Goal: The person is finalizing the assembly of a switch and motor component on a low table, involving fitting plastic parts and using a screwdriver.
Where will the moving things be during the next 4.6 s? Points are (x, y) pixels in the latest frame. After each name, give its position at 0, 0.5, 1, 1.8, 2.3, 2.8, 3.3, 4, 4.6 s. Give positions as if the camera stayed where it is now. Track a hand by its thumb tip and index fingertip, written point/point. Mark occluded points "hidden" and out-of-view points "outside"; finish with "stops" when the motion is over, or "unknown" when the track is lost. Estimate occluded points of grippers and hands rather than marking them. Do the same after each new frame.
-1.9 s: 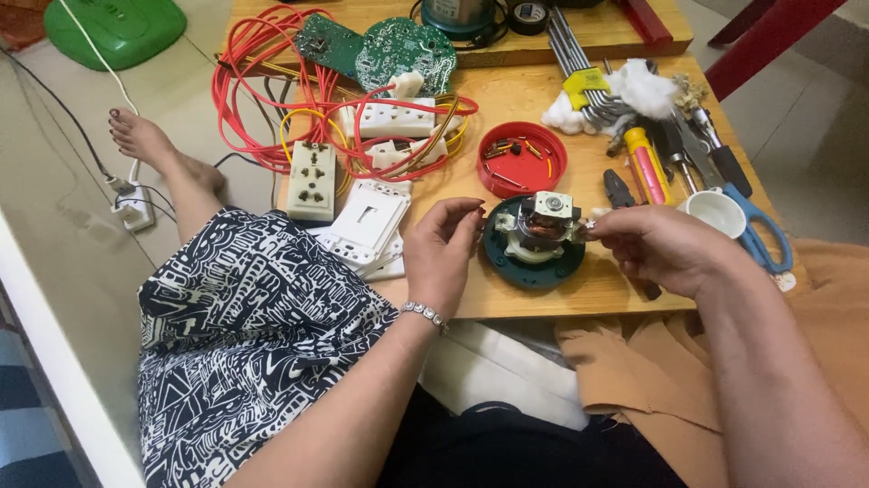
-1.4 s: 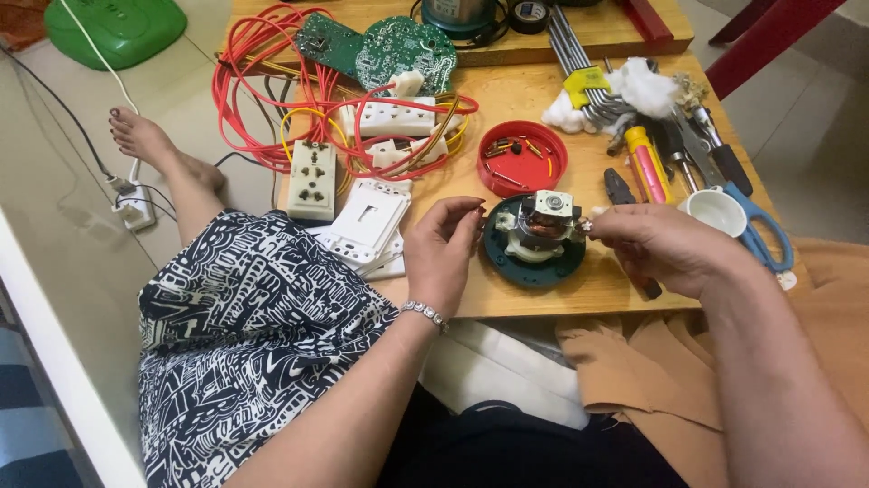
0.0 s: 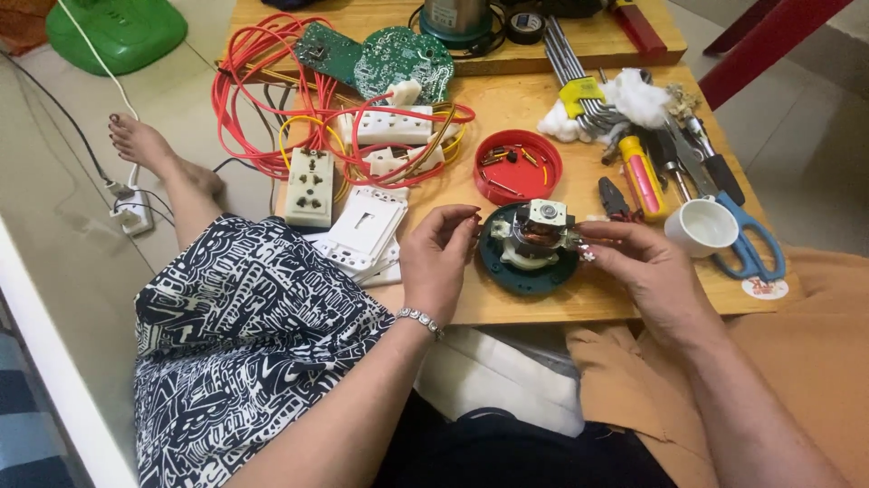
right hand: (595, 252)/(583, 227) (578, 245)/(577, 226) stops

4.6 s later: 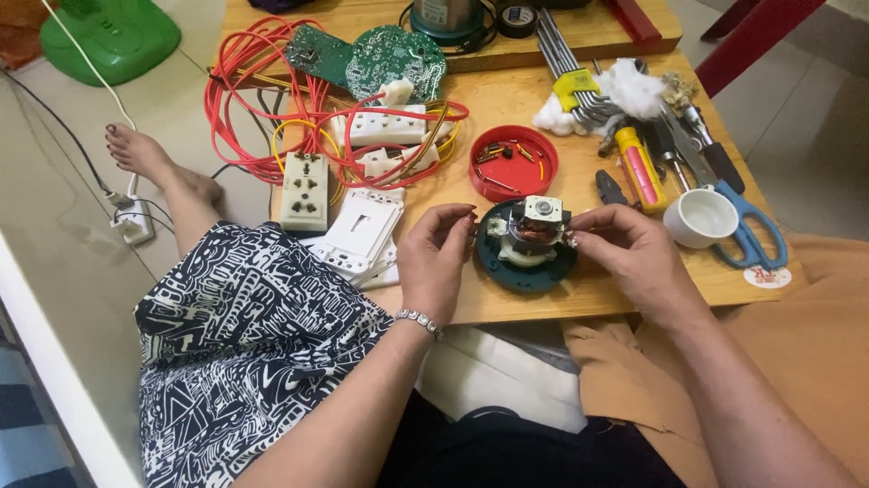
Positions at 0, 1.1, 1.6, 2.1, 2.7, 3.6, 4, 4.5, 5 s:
electric motor on round dark green base: (527, 243) (525, 243) (537, 234) (513, 236) (517, 228) stops
left hand: (467, 223)/(471, 211) (471, 226)/(486, 213) (467, 232)/(476, 202) (461, 234)/(464, 207) (499, 261)/(500, 246) (513, 264)/(508, 251) (523, 266)/(515, 251) (520, 266)/(512, 251) (529, 262)/(507, 234)
right hand: (575, 242)/(573, 226) (572, 299)/(561, 299) (599, 253)/(586, 238) (573, 244)/(575, 200) (539, 266)/(536, 256) (556, 257)/(558, 255) (551, 256)/(554, 260) (564, 245)/(564, 256) (543, 278)/(529, 267)

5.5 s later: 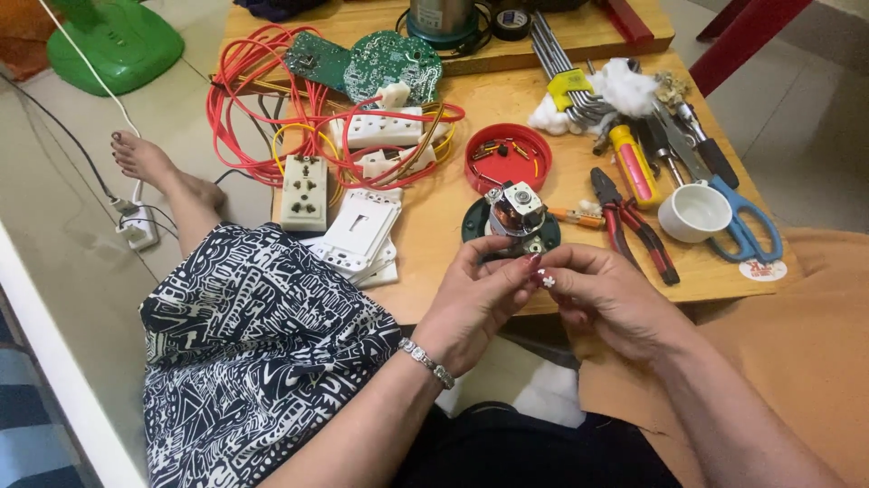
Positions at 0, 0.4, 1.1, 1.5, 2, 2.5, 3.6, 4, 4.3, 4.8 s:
left hand: (530, 260)/(507, 241) (531, 256)/(522, 256) (524, 251)/(521, 263) (529, 251)/(534, 267) (523, 254)/(522, 260) (525, 249)/(527, 260) (506, 260)/(523, 265) (508, 255)/(517, 264) (519, 252)/(527, 257) (518, 259)/(518, 262)
right hand: (539, 278)/(534, 271) (538, 269)/(536, 263) (543, 263)/(538, 251) (547, 253)/(547, 240) (541, 248)/(536, 240) (538, 248)/(534, 236) (530, 269)/(518, 256) (529, 257)/(522, 250) (539, 252)/(537, 246) (568, 235)/(565, 231)

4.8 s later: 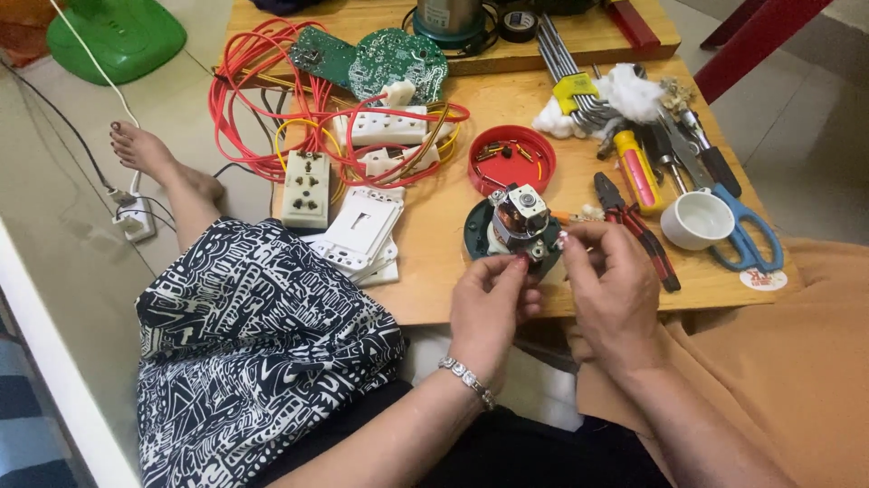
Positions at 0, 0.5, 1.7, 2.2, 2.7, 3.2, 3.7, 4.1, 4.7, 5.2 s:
left hand: (520, 261)/(519, 264) (530, 274)/(518, 255) (535, 283)/(525, 253) (534, 285)/(521, 250) (532, 286)/(522, 254) (530, 285)/(520, 254) (531, 285)/(521, 253) (532, 286)/(527, 252) (539, 278)/(537, 248) (536, 269)/(517, 254)
right hand: (571, 238)/(568, 234) (549, 250)/(556, 244) (546, 262)/(550, 250) (544, 267)/(548, 246) (541, 264)/(544, 249) (541, 263)/(546, 247) (539, 266)/(548, 245) (541, 267)/(546, 251) (574, 256)/(576, 243) (574, 243)/(573, 235)

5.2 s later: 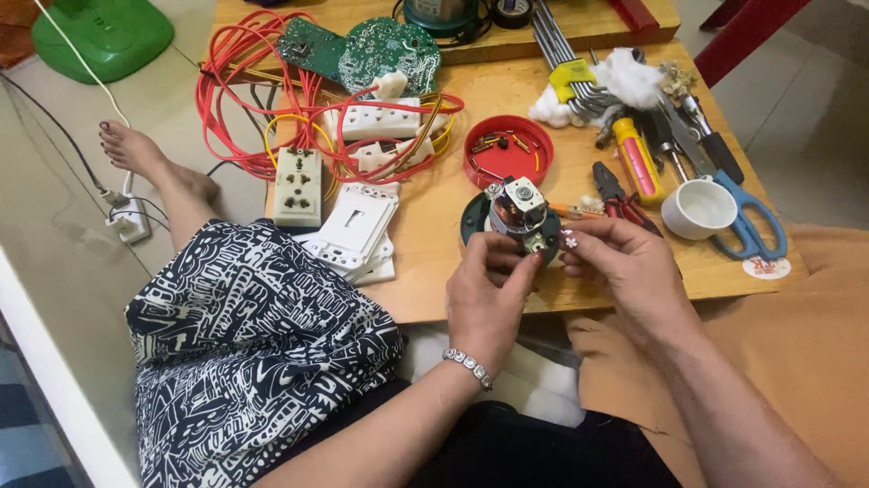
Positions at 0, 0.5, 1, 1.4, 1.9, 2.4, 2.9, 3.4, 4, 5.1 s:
right hand: (572, 236)/(571, 227) (567, 248)/(568, 233) (554, 254)/(561, 239) (563, 246)/(562, 241) (569, 236)/(565, 231) (564, 241)/(562, 235) (559, 242)/(557, 235) (549, 245)/(551, 239) (567, 231)/(560, 233) (545, 244)/(548, 234)

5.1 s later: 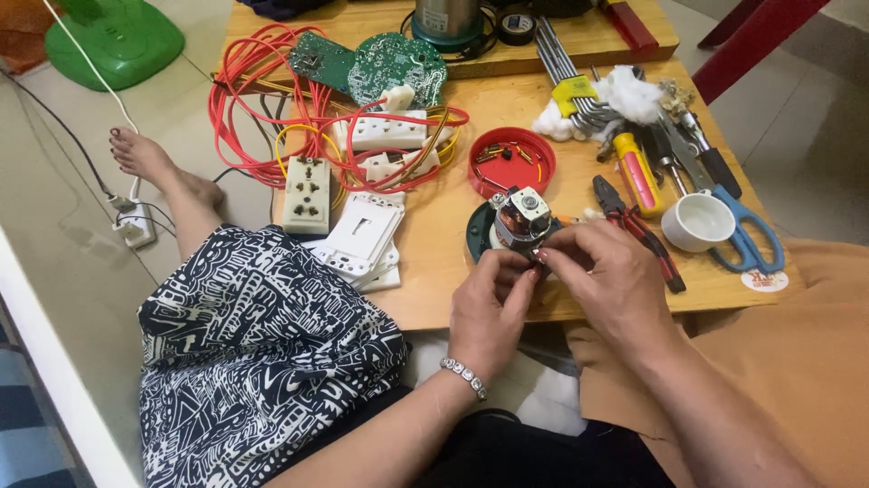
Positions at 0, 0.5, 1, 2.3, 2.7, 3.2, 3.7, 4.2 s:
left hand: (532, 278)/(526, 266) (534, 278)/(528, 266) (533, 280)/(527, 268) (535, 279)/(529, 268) (535, 278)/(530, 266) (533, 279)/(528, 267) (531, 279)/(526, 265) (487, 247)/(458, 218)
right hand: (544, 255)/(547, 245) (544, 259)/(547, 248) (544, 261)/(550, 249) (538, 258)/(547, 248) (592, 231)/(586, 229) (548, 263)/(550, 249) (553, 252)/(561, 236) (544, 265)/(545, 249)

